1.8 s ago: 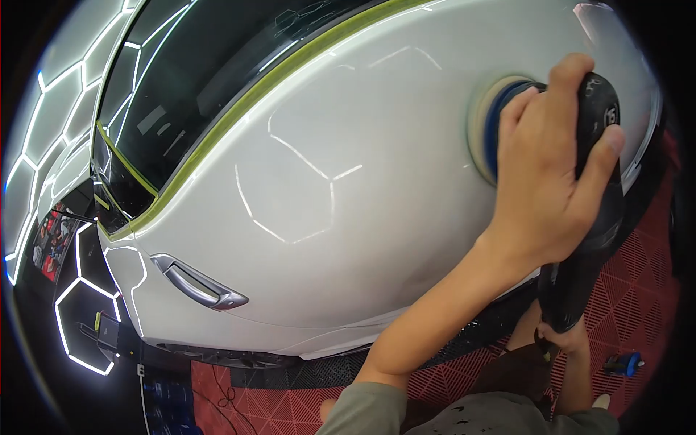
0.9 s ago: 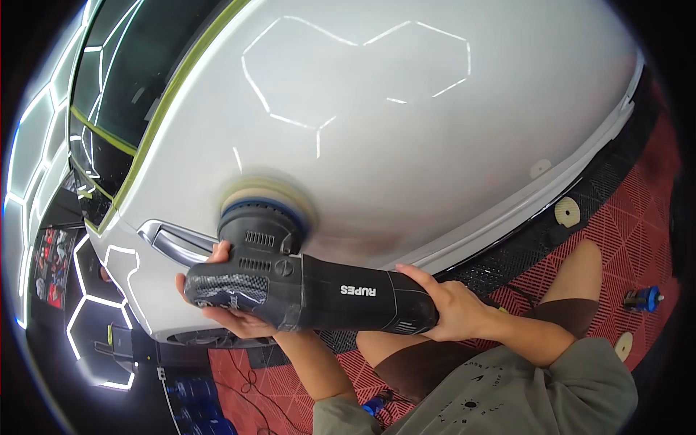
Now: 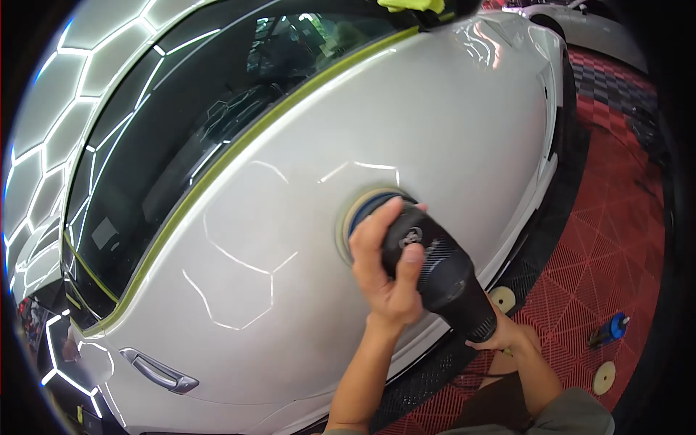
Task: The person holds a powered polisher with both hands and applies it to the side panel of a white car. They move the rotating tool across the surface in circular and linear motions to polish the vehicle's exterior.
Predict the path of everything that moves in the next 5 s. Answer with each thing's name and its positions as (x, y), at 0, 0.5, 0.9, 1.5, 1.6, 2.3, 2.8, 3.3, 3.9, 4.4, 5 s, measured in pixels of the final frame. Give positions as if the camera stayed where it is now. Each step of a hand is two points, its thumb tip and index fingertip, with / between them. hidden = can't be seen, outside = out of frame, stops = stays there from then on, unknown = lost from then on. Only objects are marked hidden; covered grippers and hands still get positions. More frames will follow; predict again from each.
black Rupes power polisher: (440, 266) (420, 304) (283, 392) (264, 409) (284, 401) (475, 236) (315, 387) (254, 425) (244, 430) (319, 396) (409, 335)
left hand: (415, 245)/(384, 199) (392, 308)/(369, 266) (221, 410)/(202, 379) (209, 428)/(192, 401) (223, 422)/(203, 392) (466, 264)/(449, 223) (258, 419)/(237, 396) outside/(202, 427) outside/(192, 430) (262, 425)/(242, 399) (384, 357)/(355, 330)
right hand: (468, 348)/(468, 291) (446, 369)/(446, 320) (366, 419)/(353, 375) (346, 426)/(329, 387) (363, 419)/(347, 379) (467, 344)/(465, 324) (389, 401)/(374, 368) (330, 429)/(304, 402) outside/(295, 408) (395, 405)/(381, 369) (458, 363)/(447, 322)

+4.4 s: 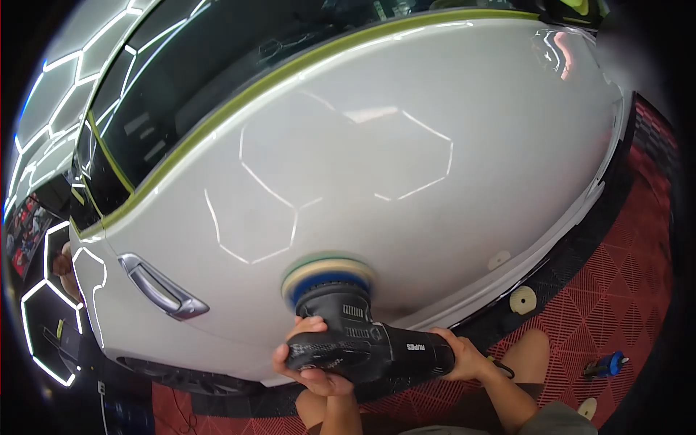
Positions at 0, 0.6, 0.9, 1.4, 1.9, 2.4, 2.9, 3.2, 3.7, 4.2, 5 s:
black Rupes power polisher: (364, 350) (481, 295) (534, 263) (389, 329) (259, 362) (354, 329) (540, 227) (360, 315) (215, 339) (353, 293) (406, 252)
left hand: (300, 380)/(276, 340) (494, 304)/(467, 266) (554, 243)/(548, 204) (337, 351)/(312, 300) (192, 376)/(175, 344) (281, 346)/(254, 278) (545, 176)/(521, 117) (273, 304)/(253, 224) (141, 335)/(137, 294) (244, 262)/(227, 188) (309, 181)/(296, 121)
right hand: (429, 375)/(428, 331) (498, 343)/(499, 297) (511, 329)/(518, 284) (434, 367)/(439, 317) (343, 390)/(338, 349) (416, 377)/(422, 322) (495, 341)/(499, 307) (419, 375)/(428, 316) (314, 396)/(311, 342) (423, 373)/(433, 308) (437, 363)/(447, 310)

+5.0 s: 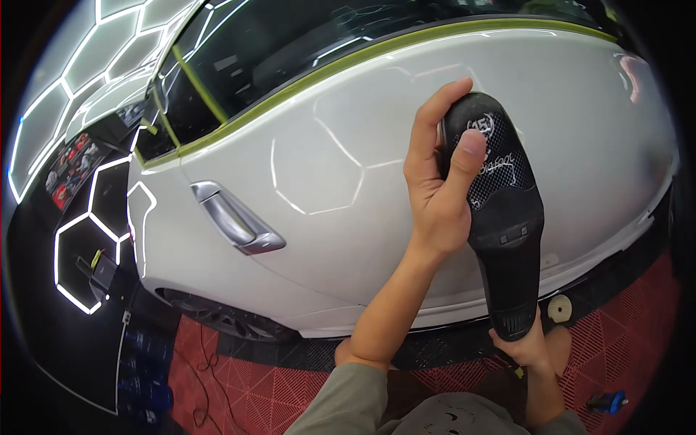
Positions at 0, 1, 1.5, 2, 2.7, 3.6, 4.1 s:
black Rupes power polisher: (506, 215) (266, 241) (473, 172) (573, 124) (246, 224) (576, 118) (589, 107)
left hand: (477, 131)/(460, 82) (184, 209)/(194, 168) (410, 65)/(400, 27) (540, 11)/outside (170, 195)/(178, 156) (537, 4)/outside outside
right hand: (493, 334)/(511, 286) (347, 337)/(359, 268) (495, 309)/(525, 227) (539, 283)/(547, 253) (341, 319)/(345, 247) (555, 285)/(570, 226) (565, 267)/(568, 248)

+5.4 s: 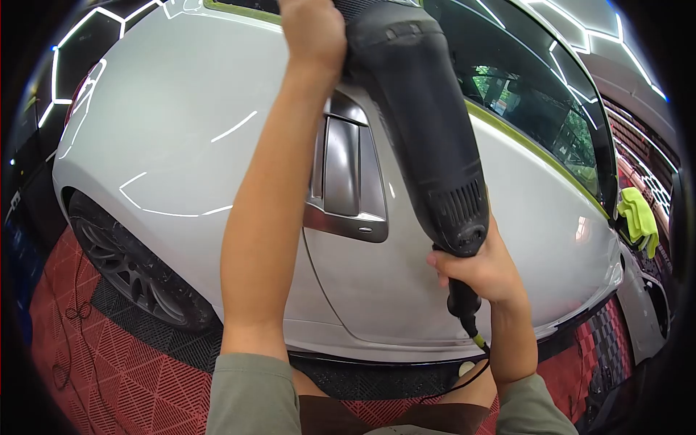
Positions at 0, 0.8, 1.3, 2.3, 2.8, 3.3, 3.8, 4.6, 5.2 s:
black Rupes power polisher: (408, 82) (463, 164) (465, 262) (467, 275) (390, 335) (312, 327) (429, 326) (451, 175) (460, 252)
left hand: outside (439, 42)/(446, 26) (468, 191)/(468, 160) (468, 216)/(468, 184) (364, 335)/(370, 288) (259, 328)/(258, 280) (423, 307)/(426, 259) (419, 28)/(447, 27) (477, 163)/(470, 130)
right hand: (434, 261)/(456, 169) (436, 327)/(464, 261) (426, 377)/(452, 338) (424, 380)/(449, 341) (400, 391)/(427, 349) (364, 383)/(379, 336) (417, 391)/(450, 345) (434, 316)/(465, 239) (425, 365)/(465, 304)

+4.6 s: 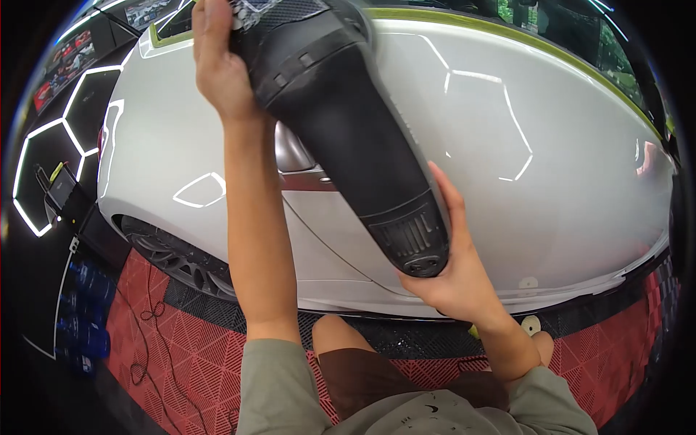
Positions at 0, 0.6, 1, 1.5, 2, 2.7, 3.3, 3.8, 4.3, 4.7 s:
black Rupes power polisher: (326, 98) (407, 187) (279, 64) (264, 67) (534, 107) (650, 160) (630, 182) (480, 157) (487, 184) (600, 208)
left hand: (206, 4)/outside (318, 73)/(339, 37) outside (151, 21)/outside outside unknown
right hand: (405, 271)/(436, 170) (422, 330)/(467, 254) (365, 244)/(395, 131) (351, 236)/(383, 127) (509, 287)/(550, 196) (606, 274)/(628, 222) (571, 301)/(585, 259) (471, 317)/(511, 234) (486, 330)/(519, 248) (558, 326)/(587, 259)

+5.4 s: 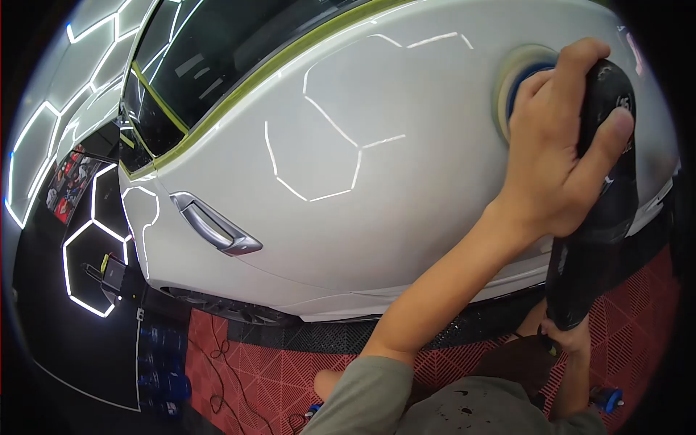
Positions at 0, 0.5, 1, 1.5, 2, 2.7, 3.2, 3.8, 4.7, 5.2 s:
black Rupes power polisher: (607, 207) (305, 281) (300, 289) (501, 262) (602, 228) (419, 290) (293, 298) (456, 288) (463, 294) (344, 310)
left hand: (619, 137)/(593, 53) (209, 280)/(210, 220) (214, 291)/(200, 250) (458, 257)/(435, 154) (637, 207)/(632, 145) (347, 309)/(346, 234) (228, 312)/(226, 268) (424, 326)/(414, 244) (421, 323)/(408, 254) (260, 319)/(252, 278)
right hand: (541, 328)/(552, 297) (398, 352)/(407, 286) (390, 353)/(395, 289) (517, 340)/(545, 270) (552, 320)/(580, 269) (452, 348)/(475, 293) (376, 351)/(376, 300) (483, 341)/(506, 283) (485, 343)/(509, 288) (432, 353)/(425, 298)

